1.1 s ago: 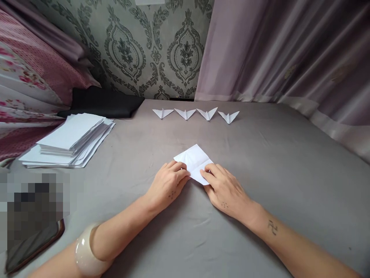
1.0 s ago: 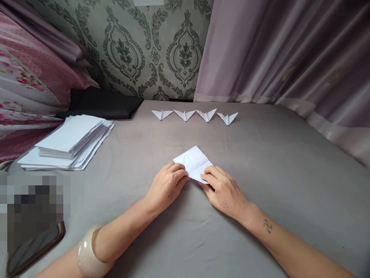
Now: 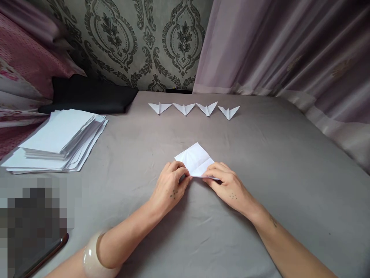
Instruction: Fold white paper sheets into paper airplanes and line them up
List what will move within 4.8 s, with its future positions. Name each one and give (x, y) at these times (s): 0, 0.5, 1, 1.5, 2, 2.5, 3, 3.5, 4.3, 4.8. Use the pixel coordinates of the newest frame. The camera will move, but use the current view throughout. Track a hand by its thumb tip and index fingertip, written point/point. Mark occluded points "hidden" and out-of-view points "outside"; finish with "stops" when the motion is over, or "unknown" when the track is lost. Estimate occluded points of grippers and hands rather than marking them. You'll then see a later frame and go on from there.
white paper sheet: (195, 160) (196, 159) (194, 158) (194, 158) (194, 158) (194, 158) (198, 159) (203, 159) (202, 160) (200, 167)
left hand: (189, 176)/(190, 177) (191, 177)/(193, 178) (192, 175)/(192, 177) (191, 174)/(191, 177) (192, 174)/(191, 178) (188, 173)/(199, 169) (188, 173)/(199, 169) (188, 173)/(198, 166) (190, 173)/(185, 158) (182, 165)/(179, 167)
right hand: (209, 177)/(203, 178) (210, 178)/(205, 178) (208, 165)/(211, 170) (207, 164)/(211, 170) (206, 164)/(211, 169) (205, 165)/(211, 169) (218, 168)/(222, 169) (192, 192)/(194, 181) (212, 183)/(215, 180) (211, 178)/(213, 175)

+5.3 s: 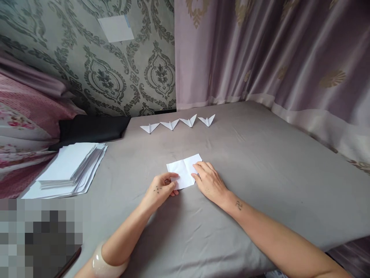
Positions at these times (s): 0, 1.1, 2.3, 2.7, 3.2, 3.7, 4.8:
white paper sheet: (184, 171) (181, 166) (183, 163) stops
left hand: (177, 183)/(179, 177) (170, 183)/(183, 173) (184, 174)/(185, 176) (182, 168)/(179, 171) stops
right hand: (194, 174)/(191, 169) (192, 172)/(185, 169) (201, 173)/(193, 177) (203, 174)/(194, 179) (198, 173)/(195, 178) (193, 171)/(198, 178) (199, 171)/(191, 172)

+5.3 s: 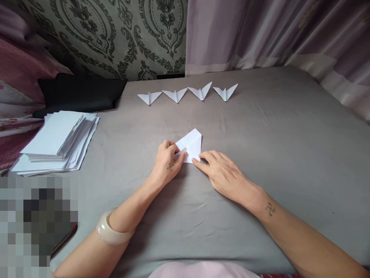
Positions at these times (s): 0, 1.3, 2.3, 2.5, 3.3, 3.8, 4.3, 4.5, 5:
white paper sheet: (190, 147) (184, 150) (189, 153) (189, 153) (190, 155) (191, 154) (191, 155) (189, 155) (188, 153)
left hand: (184, 153)/(180, 157) (163, 151)/(169, 142) (187, 174)/(181, 158) (180, 165)/(174, 152) (189, 171)/(194, 166) (181, 168)/(192, 169) (188, 177)/(197, 173) (188, 180)/(198, 176) (187, 181)/(197, 175)
right hand: (212, 168)/(193, 161) (208, 168)/(190, 161) (199, 178)/(189, 168) (200, 178)/(188, 166) (202, 159)/(194, 156) (211, 173)/(192, 171) (211, 172)/(198, 177) (203, 153)/(196, 151) (197, 149)/(197, 152)

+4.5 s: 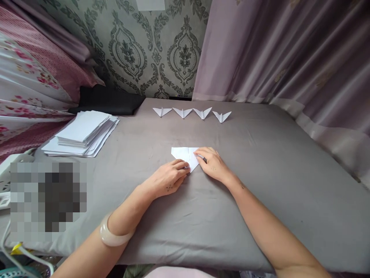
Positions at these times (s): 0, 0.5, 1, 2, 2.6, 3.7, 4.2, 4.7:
left hand: (184, 175)/(193, 174) (184, 176)/(192, 173) (184, 178)/(193, 175) (182, 178)/(193, 176) (182, 179)/(193, 176) (180, 165)/(185, 163) (184, 170)/(186, 164) (183, 163)/(183, 163)
right hand: (199, 157)/(193, 155) (194, 154)/(194, 157) (194, 153)/(194, 157) (197, 156)/(193, 154) (203, 175)/(195, 165) (197, 172)/(189, 162) (195, 168)/(190, 167) (189, 168)/(186, 160)

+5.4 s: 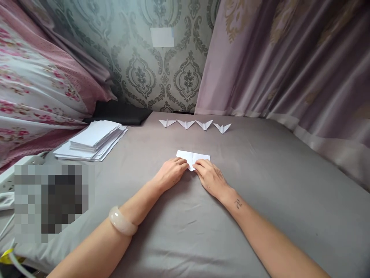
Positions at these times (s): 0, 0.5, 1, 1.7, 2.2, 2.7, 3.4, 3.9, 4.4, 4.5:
left hand: (187, 168)/(188, 170) (187, 174)/(186, 178) (187, 172)/(186, 177) (186, 170)/(186, 175) (186, 170)/(185, 174) (186, 171)/(185, 175) (185, 171)/(188, 172) (184, 171)/(191, 173) (180, 177)/(186, 182) (180, 177)/(185, 183)
right hand: (196, 170)/(191, 170) (197, 175)/(193, 177) (197, 175)/(194, 178) (196, 170)/(197, 176) (195, 170)/(197, 176) (195, 170)/(197, 176) (196, 170)/(200, 173) (196, 172)/(191, 171) (203, 177)/(190, 171) (202, 177)/(190, 171)

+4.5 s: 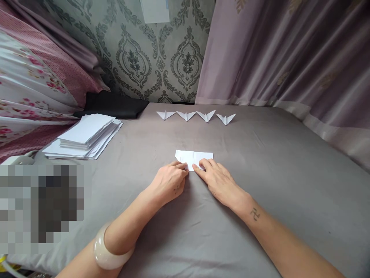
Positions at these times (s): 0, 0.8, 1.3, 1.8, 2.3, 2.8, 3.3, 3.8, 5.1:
white paper sheet: (194, 159) (193, 160) (194, 160) (194, 161) (205, 175) (204, 178) (199, 169) stops
left hand: (181, 175)/(187, 180) (170, 166)/(178, 162) (184, 169)/(190, 164) (190, 169)/(191, 172) (201, 159)/(199, 163) (199, 164)/(198, 165) (193, 157)/(193, 157) (189, 159)/(193, 162) (187, 161)/(194, 160)
right hand: (206, 174)/(192, 168) (213, 174)/(191, 168) (207, 173)/(191, 168) (198, 172)/(193, 167) (206, 157)/(203, 160) (201, 161)/(201, 162) (199, 155)/(199, 158) stops

